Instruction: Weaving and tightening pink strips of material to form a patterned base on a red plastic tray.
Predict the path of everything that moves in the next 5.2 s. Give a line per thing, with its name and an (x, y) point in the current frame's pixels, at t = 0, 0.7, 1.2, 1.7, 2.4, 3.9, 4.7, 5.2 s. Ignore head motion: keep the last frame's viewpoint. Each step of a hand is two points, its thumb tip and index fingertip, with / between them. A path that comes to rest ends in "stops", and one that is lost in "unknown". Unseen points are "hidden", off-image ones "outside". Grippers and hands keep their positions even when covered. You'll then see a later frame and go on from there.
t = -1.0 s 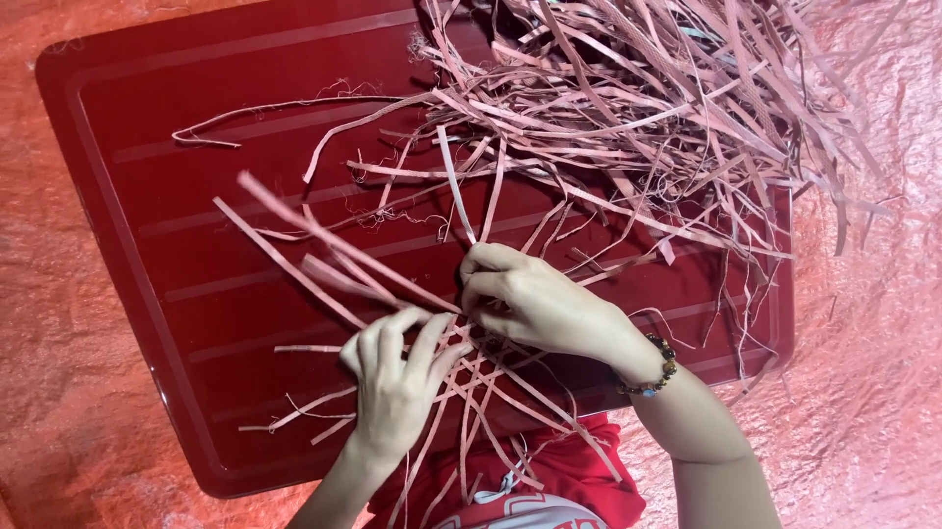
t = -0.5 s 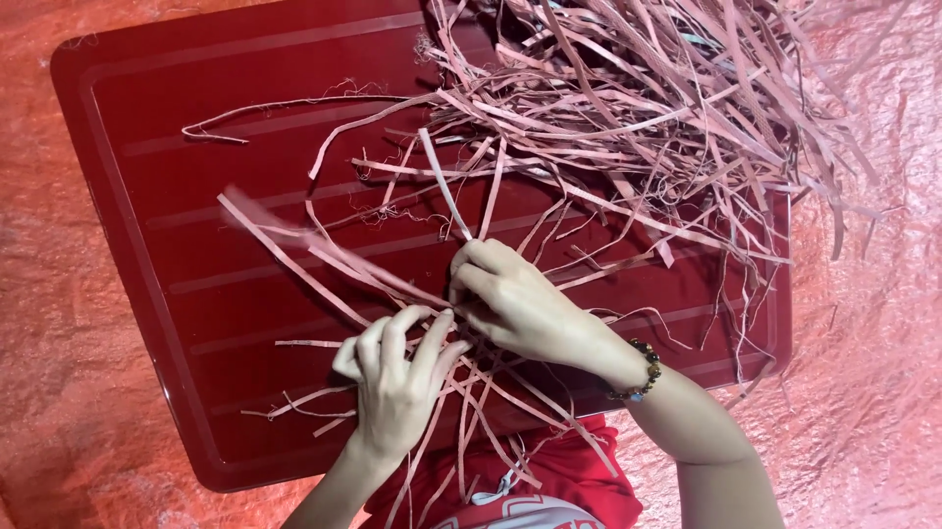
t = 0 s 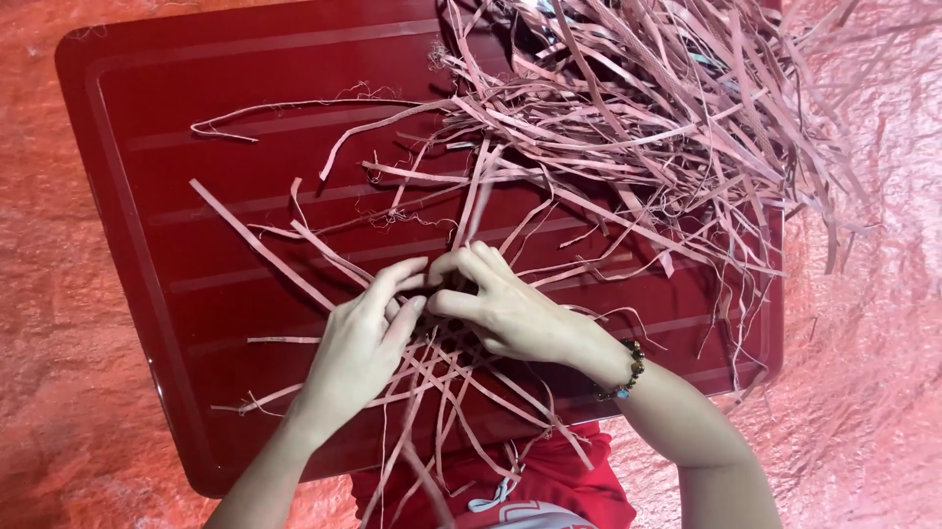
left hand: (415, 307)/(423, 264) (420, 304)/(423, 289) (415, 314)/(433, 310) (417, 334)/(419, 288) (447, 347)/(408, 309) (432, 348)/(387, 312) (431, 343)/(411, 312) (428, 342)/(404, 314)
right hand: (453, 308)/(439, 313) (447, 300)/(435, 315) (440, 299)/(440, 294) (445, 291)/(440, 271) (438, 303)/(431, 287) (434, 307)/(432, 300) (440, 306)/(433, 298) (432, 307)/(432, 302)

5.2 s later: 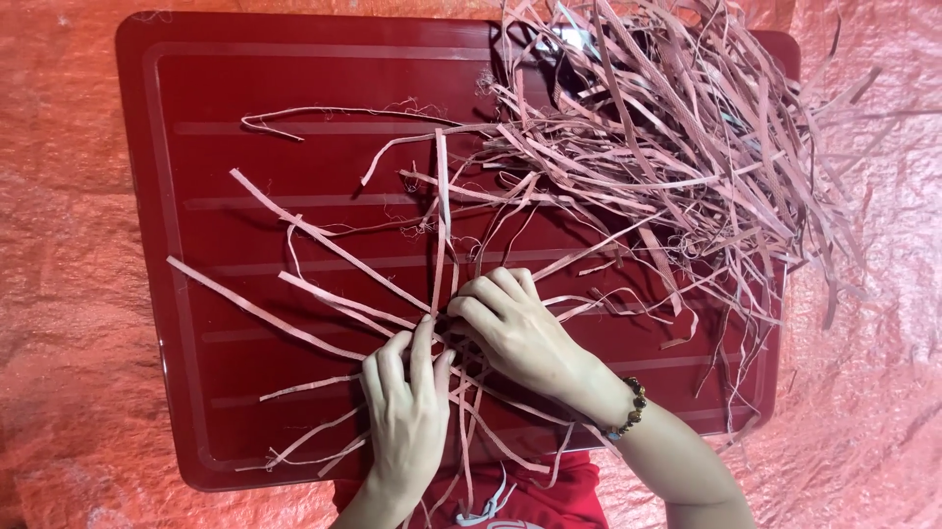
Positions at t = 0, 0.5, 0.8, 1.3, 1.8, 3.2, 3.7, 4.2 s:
woven pink strip base: (450, 350) (439, 357) (433, 363) (446, 371) (436, 397) (419, 386) stops
single pink strip: hidden hidden hidden hidden hidden (694, 171) (735, 273) (789, 351)
left hand: (444, 352)/(427, 322) (430, 362)/(398, 331) (427, 368)/(384, 341) (444, 362)/(391, 336) (425, 363)/(424, 342) (409, 358)/(409, 350) (414, 359)/(412, 350) (417, 356)/(413, 348)
right hand: (455, 318)/(455, 312) (467, 329)/(459, 312) (495, 317)/(479, 308) (515, 314)/(520, 305) (504, 404)/(487, 396) (719, 152)/(706, 167) outside outside

